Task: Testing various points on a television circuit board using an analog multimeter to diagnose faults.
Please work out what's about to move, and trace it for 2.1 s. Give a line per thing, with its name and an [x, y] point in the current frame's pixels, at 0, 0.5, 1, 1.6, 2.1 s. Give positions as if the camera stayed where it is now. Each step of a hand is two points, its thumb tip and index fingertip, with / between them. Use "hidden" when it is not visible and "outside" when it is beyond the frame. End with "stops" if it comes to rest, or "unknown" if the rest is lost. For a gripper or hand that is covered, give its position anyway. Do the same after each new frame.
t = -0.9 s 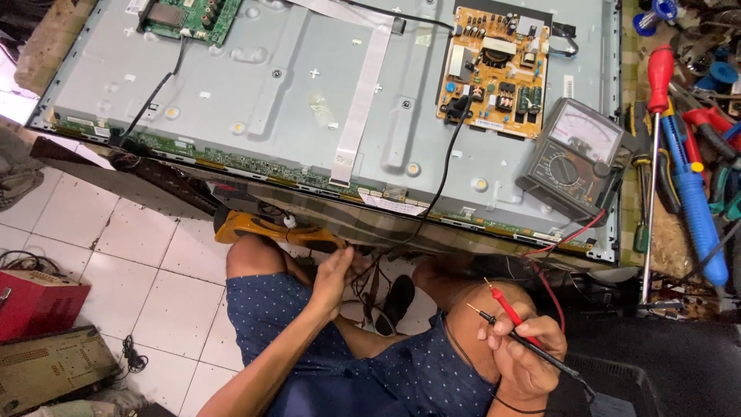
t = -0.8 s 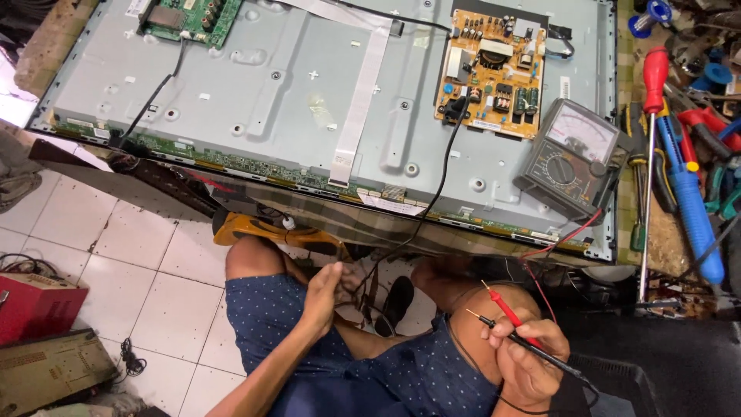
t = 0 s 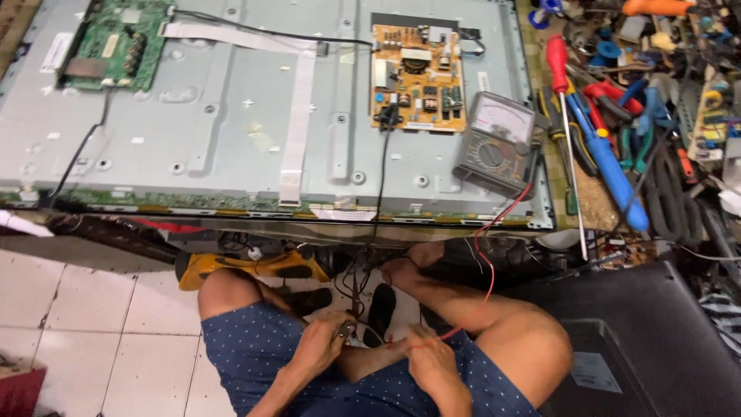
gray analog multimeter: [498, 145] [498, 145] [502, 150] [446, 224] [292, 167]
red and black test probes with leads: [380, 337] [358, 328] hidden hidden [383, 305]
left hand: [346, 327]/[354, 330] [355, 322]/[356, 307] [366, 325]/[373, 316] [400, 282]/[412, 245] [266, 250]/[248, 212]
right hand: [418, 351]/[409, 341] [562, 186]/[548, 191] [540, 160]/[553, 186] [492, 240]/[491, 225] [371, 316]/[362, 303]

